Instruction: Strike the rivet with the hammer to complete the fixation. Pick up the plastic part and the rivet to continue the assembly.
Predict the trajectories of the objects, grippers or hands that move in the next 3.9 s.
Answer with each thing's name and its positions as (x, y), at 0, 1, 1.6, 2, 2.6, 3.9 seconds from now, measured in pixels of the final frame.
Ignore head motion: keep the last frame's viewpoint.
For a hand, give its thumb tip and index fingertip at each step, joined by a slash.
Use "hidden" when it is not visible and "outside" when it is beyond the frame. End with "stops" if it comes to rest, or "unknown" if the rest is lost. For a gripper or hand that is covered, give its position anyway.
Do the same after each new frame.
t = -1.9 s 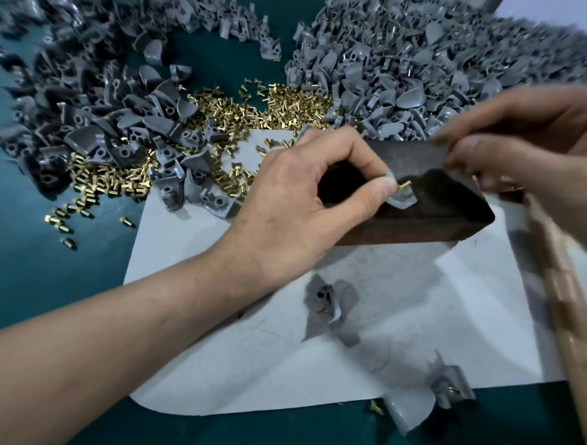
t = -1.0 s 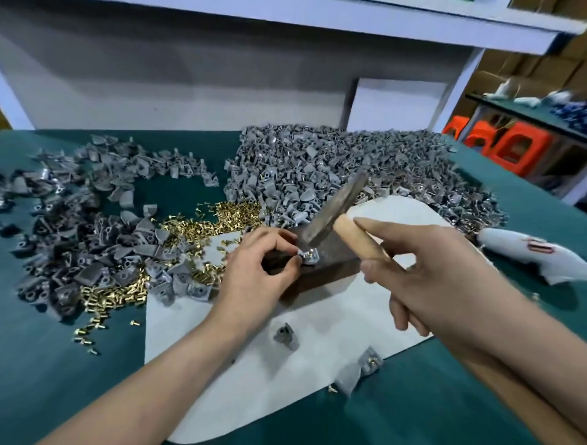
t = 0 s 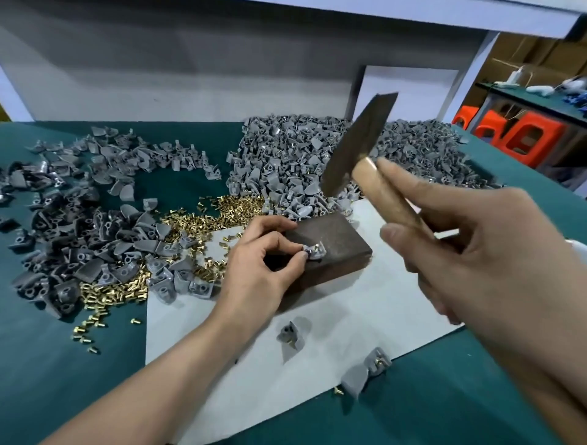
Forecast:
wooden-handled hammer: (404, 220) (408, 288) (429, 330) stops
left hand: (306, 255)/(304, 261) (249, 134)/(246, 136) (159, 177)/(163, 174) (307, 241)/(313, 231) (227, 260)/(230, 260) (330, 229)/(337, 233)
right hand: (375, 226)/(361, 161) (393, 249)/(394, 230) (390, 249)/(392, 230) (389, 250)/(391, 228) (389, 253)/(390, 231) (335, 230)/(334, 222)

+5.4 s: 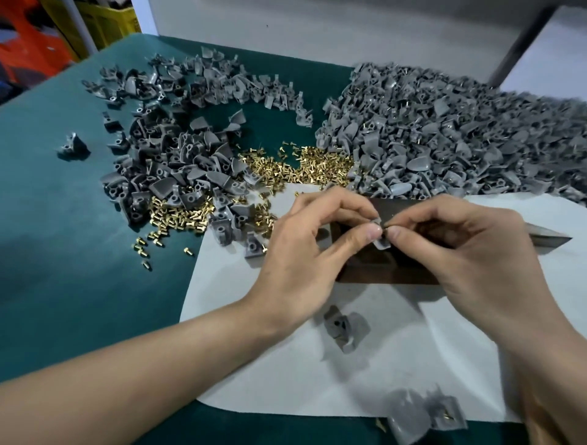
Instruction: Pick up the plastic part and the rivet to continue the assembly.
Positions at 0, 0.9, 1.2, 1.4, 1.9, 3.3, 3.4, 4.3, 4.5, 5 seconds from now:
left hand: (385, 230)/(386, 214) (385, 244)/(389, 216) (387, 244)/(392, 213) (385, 243)/(391, 212) (384, 244)/(389, 215) (391, 244)/(394, 216) (391, 245)/(394, 215) (389, 248)/(392, 219) stops
right hand: (380, 232)/(383, 229) (382, 239)/(392, 241) (383, 235)/(392, 236) (384, 232)/(392, 233) (383, 232)/(389, 234) (379, 235)/(389, 236) (382, 234)/(389, 236) (382, 235)/(389, 238) (381, 234)/(385, 234) (389, 236)/(389, 237)

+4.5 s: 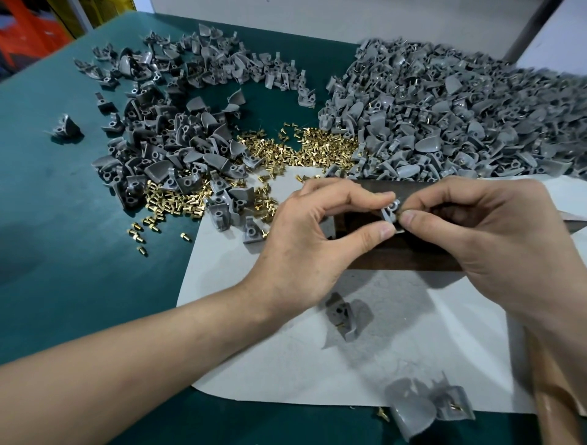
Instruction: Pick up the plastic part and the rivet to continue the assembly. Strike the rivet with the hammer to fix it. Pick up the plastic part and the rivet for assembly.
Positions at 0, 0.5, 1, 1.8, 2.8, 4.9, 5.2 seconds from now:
wooden-handled hammer: (548, 376) (548, 376) (548, 376) outside (543, 308) hidden (553, 312)
gray plastic part: (391, 213) (392, 214) (392, 215) (390, 227) (394, 231) (398, 221) (389, 227)
left hand: (393, 233)/(399, 199) (396, 233)/(401, 199) (396, 227)/(401, 178) (376, 220)/(382, 219) (384, 222)/(391, 225) (388, 221)/(381, 230) (375, 226)/(372, 232)
right hand: (388, 216)/(392, 215) (397, 217)/(397, 218) (445, 177)/(415, 180) outside (475, 251)/(462, 273) unknown

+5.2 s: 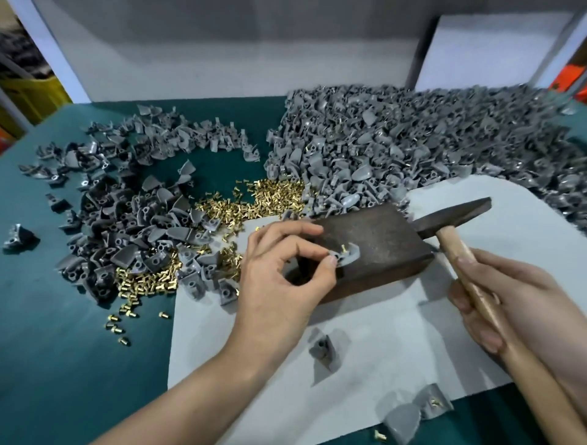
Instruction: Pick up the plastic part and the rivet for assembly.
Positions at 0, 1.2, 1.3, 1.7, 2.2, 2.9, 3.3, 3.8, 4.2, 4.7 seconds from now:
wooden-handled hammer: (482, 298) (525, 335) (522, 336) (480, 324) stops
gray plastic part: hidden (260, 146) (279, 164) (370, 251) (370, 251) (370, 251) (370, 251) (370, 251) (376, 258) (369, 246)
small brass rivet: hidden hidden hidden hidden hidden hidden (344, 198) (411, 200) (427, 248) (403, 257)
left hand: (334, 258)/(334, 263) (259, 157)/(258, 151) (333, 198)/(338, 193) (340, 172)/(351, 161) (262, 206)/(281, 189) (267, 185)/(263, 163) (339, 193)/(330, 119) (415, 175)/(416, 143) (376, 246)/(398, 237) (364, 248)/(359, 236)
right hand: (457, 251)/(443, 261) (459, 262)/(458, 229) (458, 261)/(458, 230) (466, 266)/(463, 243) (484, 253)/(476, 237) (434, 229)/(438, 218) (331, 212)/(334, 186) (414, 200)/(420, 197) (423, 253)/(430, 257) (396, 258)/(407, 266)

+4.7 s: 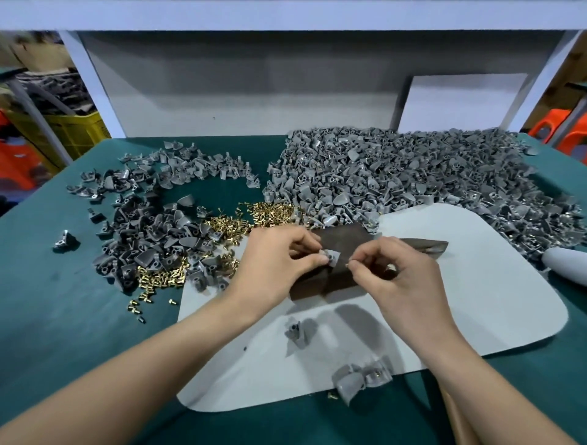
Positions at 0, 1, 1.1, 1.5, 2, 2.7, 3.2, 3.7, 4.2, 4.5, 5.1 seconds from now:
gray plastic part: (330, 258) (324, 270) stops
small brass rivet: (349, 263) (328, 263) stops
left hand: (326, 259)/(323, 250) (318, 258)/(317, 259) (318, 259)/(316, 260) (320, 259)/(316, 262) (319, 258)/(314, 262) stops
right hand: (346, 265)/(349, 269) (326, 262)/(328, 266) (327, 263)/(325, 264) (328, 264)/(327, 265) (327, 264)/(328, 267) (324, 264)/(326, 268) (323, 265)/(322, 263) (321, 264)/(321, 265) (320, 265)/(320, 267) (323, 265)/(321, 264) (323, 265)/(325, 267)

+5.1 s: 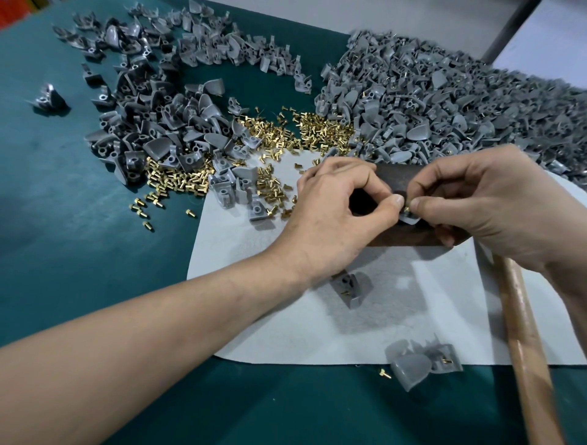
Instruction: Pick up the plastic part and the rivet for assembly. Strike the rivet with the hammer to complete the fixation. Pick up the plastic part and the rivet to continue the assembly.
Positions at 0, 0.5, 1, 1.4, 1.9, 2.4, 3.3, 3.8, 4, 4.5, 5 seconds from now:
wooden-handled hammer: (515, 297) (515, 297) (522, 311) outside outside (569, 237) (570, 291) (507, 315) (491, 309) (478, 303) (478, 303)
gray plastic part: (409, 217) (411, 216) (402, 209) (410, 207) (407, 206) (408, 207) (412, 215) (503, 106) hidden hidden hidden
left hand: (399, 202)/(396, 206) (398, 201)/(397, 206) (391, 197)/(392, 199) (398, 203)/(400, 197) (392, 204)/(395, 206) (392, 206)/(397, 212) (397, 212)/(391, 219) (485, 88)/(485, 120) (379, 49)/(361, 68) (249, 83)/(245, 75) (421, 204)/(404, 183)
right hand: (402, 210)/(409, 212) (416, 198)/(403, 204) (474, 279)/(509, 286) outside (554, 190)/(525, 179) (503, 202)/(482, 185) (543, 239)/(516, 223) (490, 244)/(494, 226) (502, 244)/(497, 228) (512, 245)/(514, 224) (508, 248)/(514, 217)

